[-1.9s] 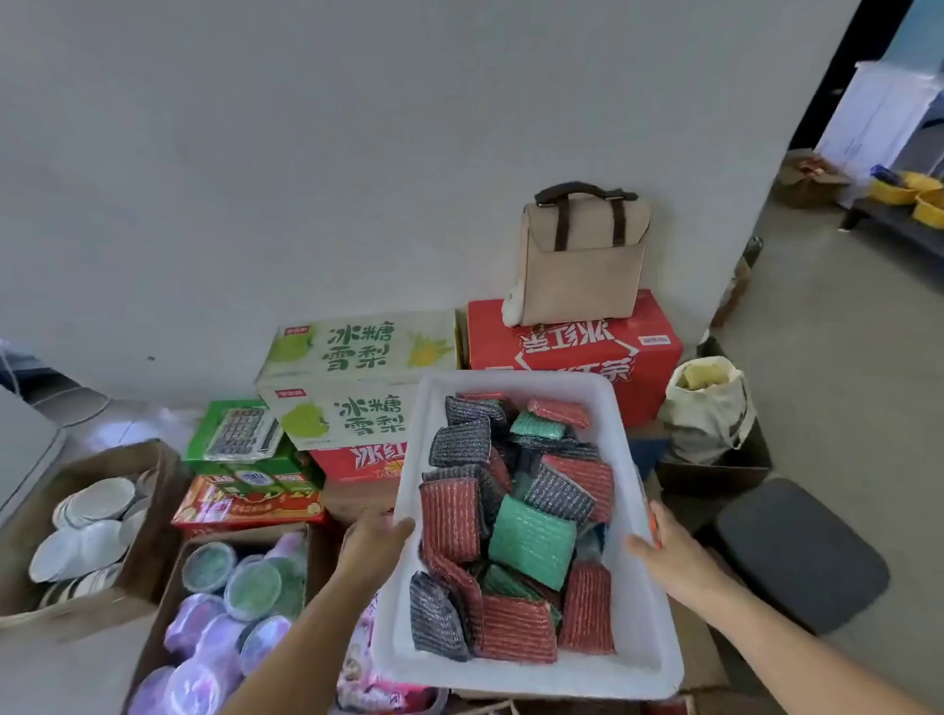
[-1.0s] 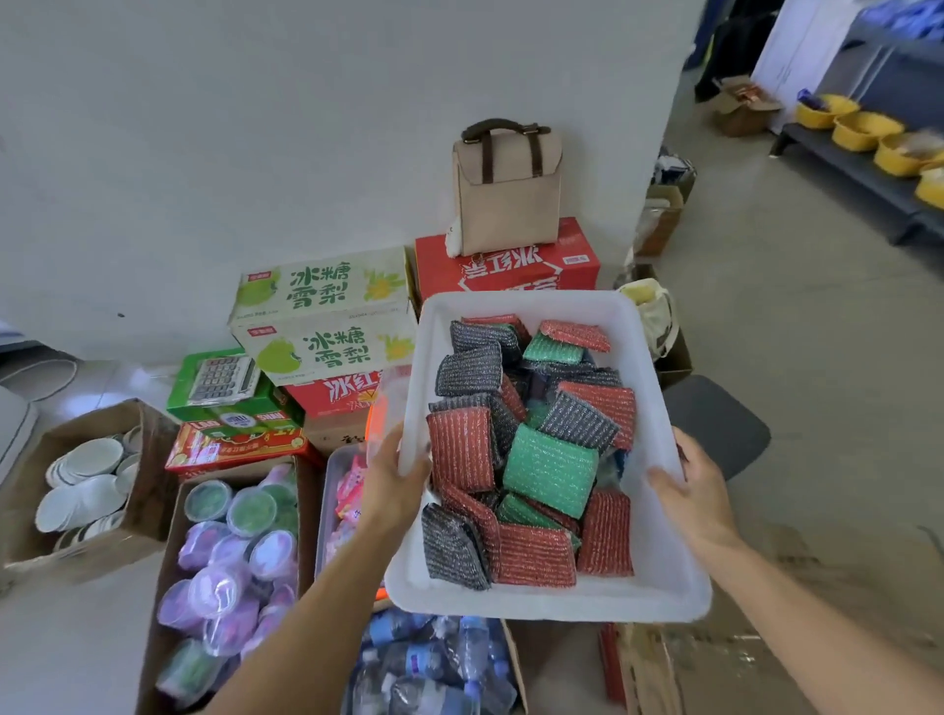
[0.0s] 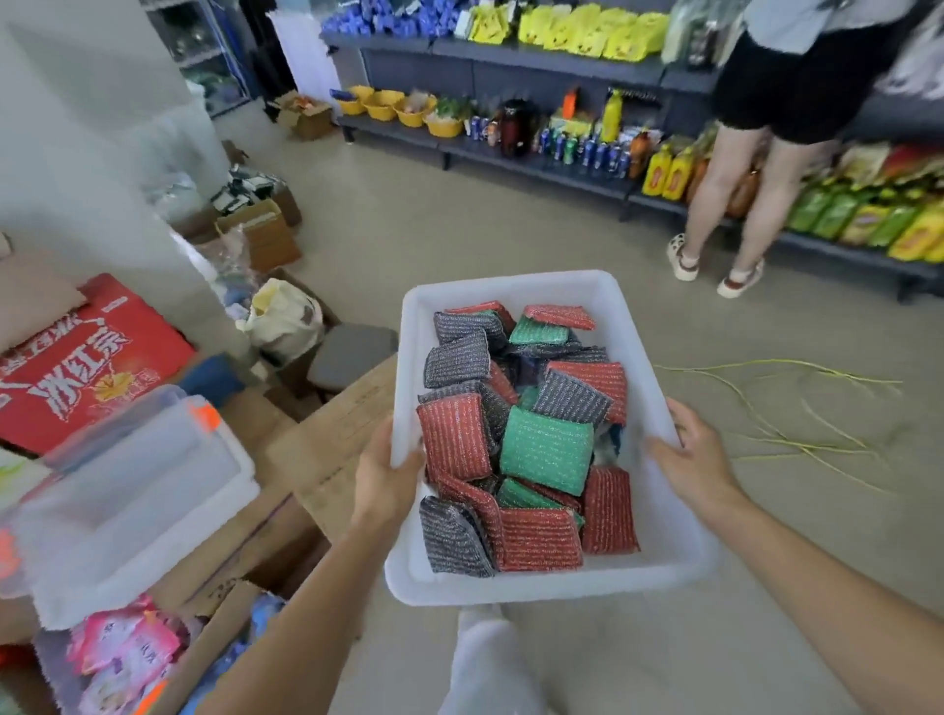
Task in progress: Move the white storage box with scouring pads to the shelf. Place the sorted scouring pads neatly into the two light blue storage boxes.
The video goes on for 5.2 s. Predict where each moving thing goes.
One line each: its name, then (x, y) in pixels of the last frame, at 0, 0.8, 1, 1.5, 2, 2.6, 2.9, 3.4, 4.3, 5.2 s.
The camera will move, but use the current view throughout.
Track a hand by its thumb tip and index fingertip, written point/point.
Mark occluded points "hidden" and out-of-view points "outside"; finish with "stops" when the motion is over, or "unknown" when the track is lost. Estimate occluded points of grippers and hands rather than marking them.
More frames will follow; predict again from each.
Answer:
white plastic storage box: (537, 439) (909, 325) outside outside outside outside outside outside hidden hidden
green scouring pad: (546, 450) (875, 367) outside outside outside outside outside outside hidden hidden
left hand: (419, 445)/(409, 413) (806, 264)/(810, 239) (930, 256)/(935, 233) outside outside outside outside outside outside unknown
right hand: (649, 442)/(648, 400) outside outside outside outside outside outside unknown

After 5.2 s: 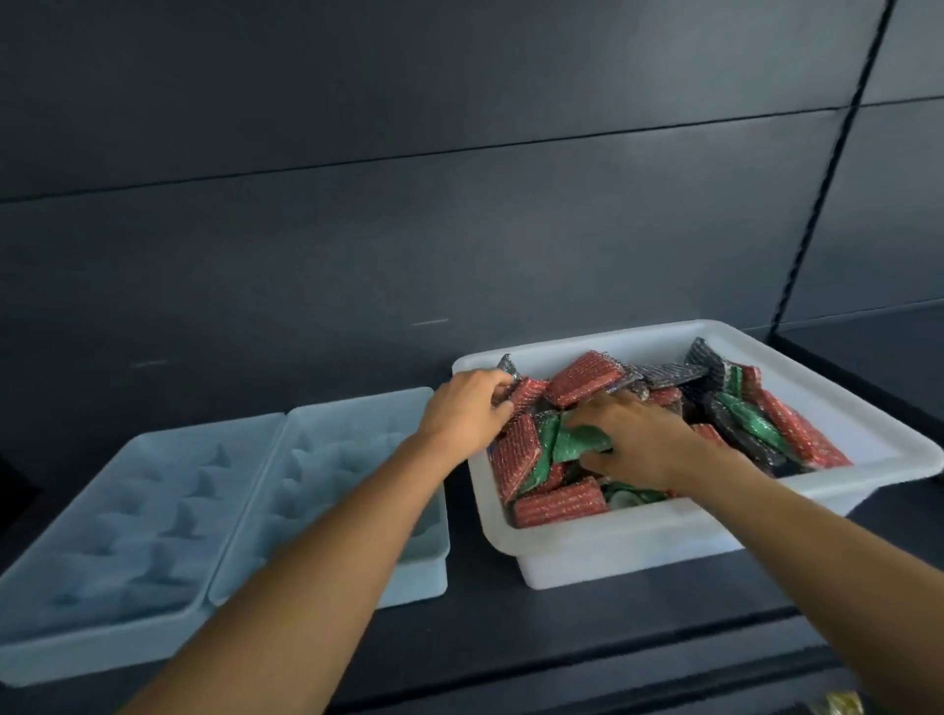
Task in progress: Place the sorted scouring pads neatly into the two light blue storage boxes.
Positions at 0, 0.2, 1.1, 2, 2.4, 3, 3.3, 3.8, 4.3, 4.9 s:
red scouring pad: (525, 394) (531, 391) (193, 411) (173, 459) (173, 436) stops
green scouring pad: (580, 439) (558, 428) (276, 382) (148, 430) (161, 460) (164, 454) stops
dark gray scouring pad: (506, 366) (506, 366) (506, 366) (506, 366) (506, 366) (506, 366) (506, 366) (515, 394) (375, 372) (146, 438)
red scouring pad: (583, 377) (583, 377) (583, 377) (583, 377) (583, 377) (583, 377) (576, 379) (565, 381) (502, 314) (251, 365)
left hand: (512, 402)/(512, 379) (536, 399)/(515, 383) (147, 415)/(161, 389) (134, 445)/(140, 433) (112, 460)/(143, 428) (192, 416)/(211, 392) (380, 387)/(401, 371) (507, 384)/(526, 358) (349, 373)/(356, 342) (114, 442)/(108, 426)
right hand: (580, 455)/(560, 416) (571, 421)/(564, 408) (295, 377)/(297, 355) (175, 437)/(166, 423) (182, 449)/(176, 441) (266, 431)/(269, 413) (481, 375)/(477, 363) (557, 394)/(596, 347) (502, 308)/(524, 297) (240, 367)/(247, 360)

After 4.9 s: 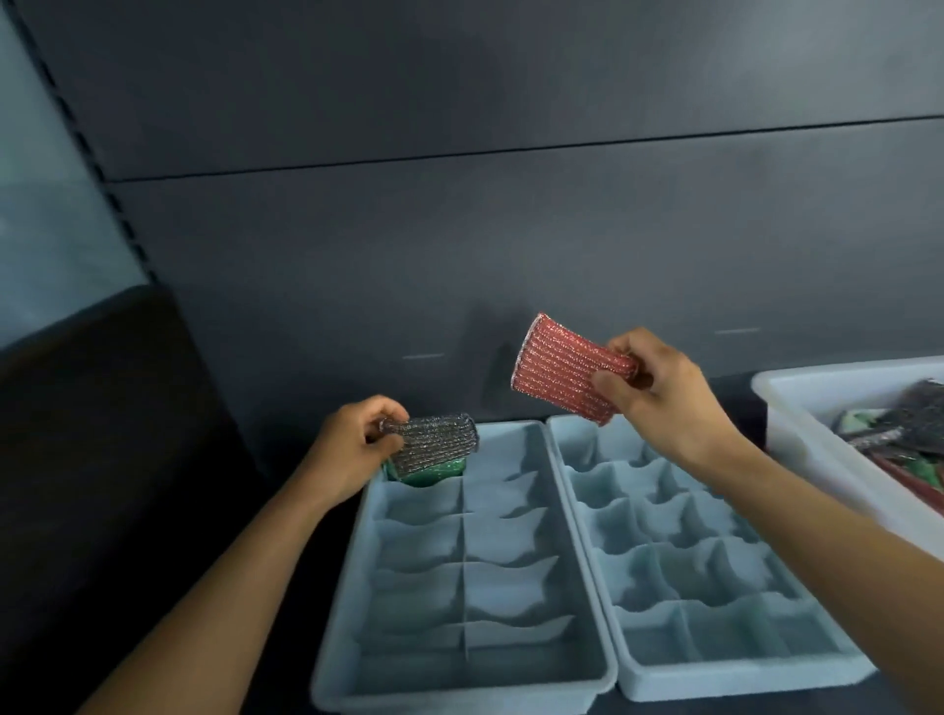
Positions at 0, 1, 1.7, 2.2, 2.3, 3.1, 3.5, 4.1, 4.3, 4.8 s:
dark gray scouring pad: (432, 441) (425, 468) (417, 459) stops
red scouring pad: (569, 369) (477, 424) (416, 491) stops
dark gray scouring pad: hidden hidden hidden hidden hidden (878, 420) (758, 384) (423, 477) (421, 486) (400, 508)
dark gray scouring pad: hidden hidden hidden hidden hidden outside (913, 389) (538, 438) (508, 434) (419, 482)
left hand: (398, 442)/(409, 425) (391, 458)/(401, 450) (382, 457)/(399, 447) (545, 418)/(550, 400) (654, 412)/(657, 397) (871, 400)/(885, 373) (730, 382)/(731, 348) (396, 471)/(405, 451) (396, 479)/(403, 466) (377, 481)/(391, 466)
right hand: (594, 372)/(603, 365) (506, 432)/(506, 423) (439, 481)/(441, 470) (632, 458)/(628, 436) (730, 439)/(724, 421) outside outside (543, 423)/(558, 375) (513, 427)/(514, 408) (427, 479)/(424, 460)

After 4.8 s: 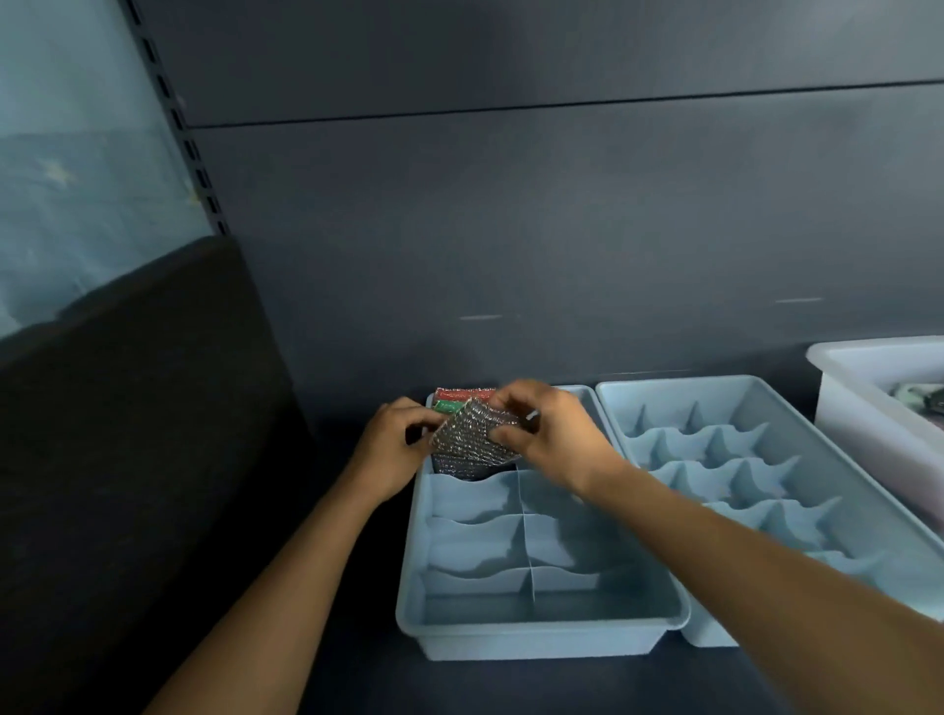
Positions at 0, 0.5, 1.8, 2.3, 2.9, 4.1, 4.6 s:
dark gray scouring pad: (454, 464) (478, 441) stops
dark gray scouring pad: (478, 438) (454, 460) (484, 451) stops
red scouring pad: hidden hidden outside (936, 369) (478, 476) (459, 457) (476, 459)
dark gray scouring pad: hidden hidden outside outside (618, 377) (471, 494) (488, 489)
left hand: (433, 438)/(446, 424) (406, 441)/(442, 422) outside (915, 375)/(910, 353) (462, 460)/(475, 440) (428, 468)/(441, 429) (695, 412)/(704, 373)
right hand: (492, 433)/(490, 414) (470, 454)/(455, 431) outside outside (649, 388)/(677, 378) (498, 474)/(494, 464) (753, 425)/(742, 399)

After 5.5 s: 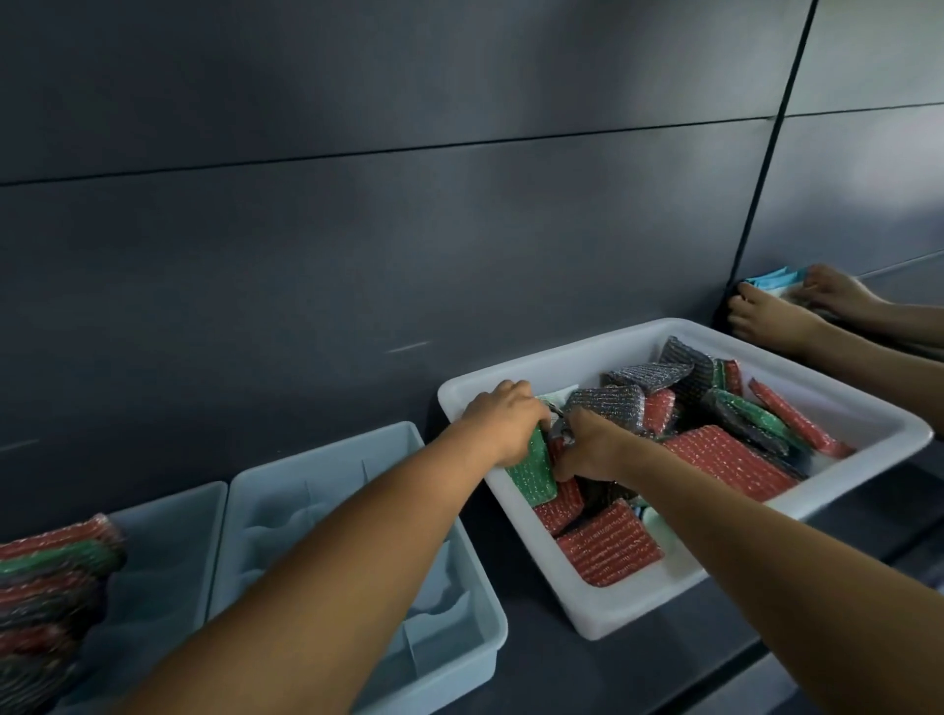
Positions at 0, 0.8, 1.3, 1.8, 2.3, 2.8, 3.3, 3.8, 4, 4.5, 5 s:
green scouring pad: (533, 467) (508, 434) (200, 565) outside outside outside outside outside outside outside outside
red scouring pad: (561, 494) (543, 365) (383, 402) (1, 577) outside outside outside outside outside outside outside
left hand: (511, 434)/(551, 417) (486, 417)/(496, 393) (253, 513)/(246, 491) outside outside outside outside outside outside outside outside
right hand: (560, 480)/(565, 439) (563, 371)/(571, 380) (416, 390)/(425, 400) (87, 542)/(89, 537) (17, 619)/(2, 613) (6, 628)/outside (35, 613)/(19, 612) (18, 623)/outside (18, 624)/(8, 620) outside outside

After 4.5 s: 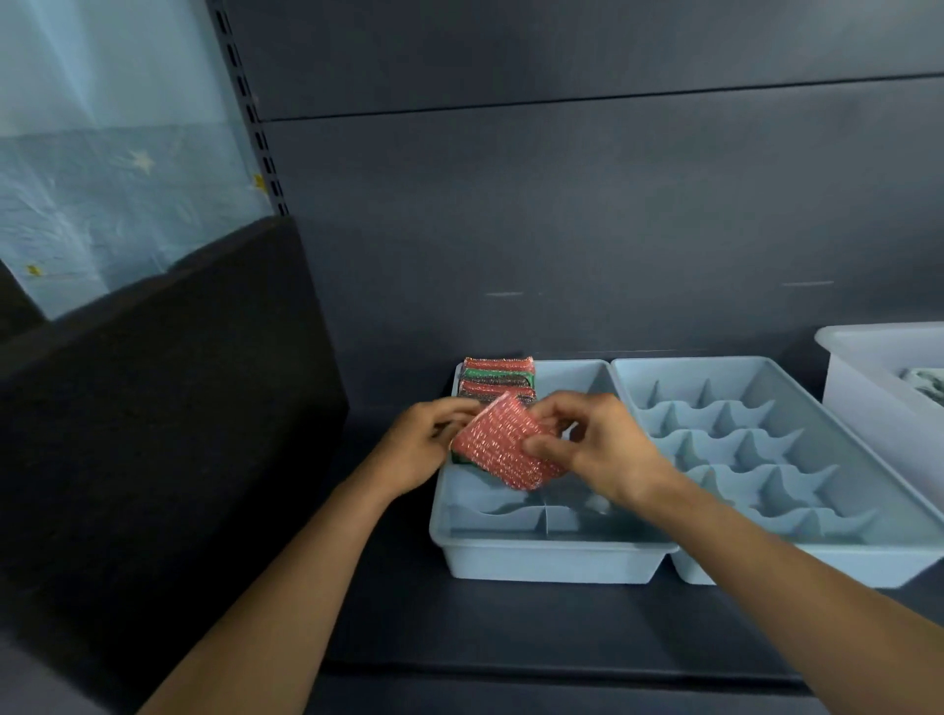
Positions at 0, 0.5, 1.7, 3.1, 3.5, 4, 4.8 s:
green scouring pad: (460, 454) (498, 436) stops
red scouring pad: (509, 441) (478, 472) hidden hidden (504, 453) stops
dark gray scouring pad: hidden hidden outside (508, 461) (502, 479) (475, 461) (529, 465)
dark gray scouring pad: hidden hidden outside (626, 359) (570, 410) (495, 485) (519, 488)
left hand: (459, 429)/(482, 407) (447, 431)/(477, 402) (910, 406)/outside (492, 459)/(496, 433) (495, 475)/(492, 451) (455, 456)/(478, 445) (757, 397)/(769, 380)
right hand: (522, 444)/(524, 429) (495, 463)/(482, 439) outside (651, 370)/(662, 366) (597, 419)/(609, 399) (531, 476)/(525, 464) (821, 396)/(810, 383)

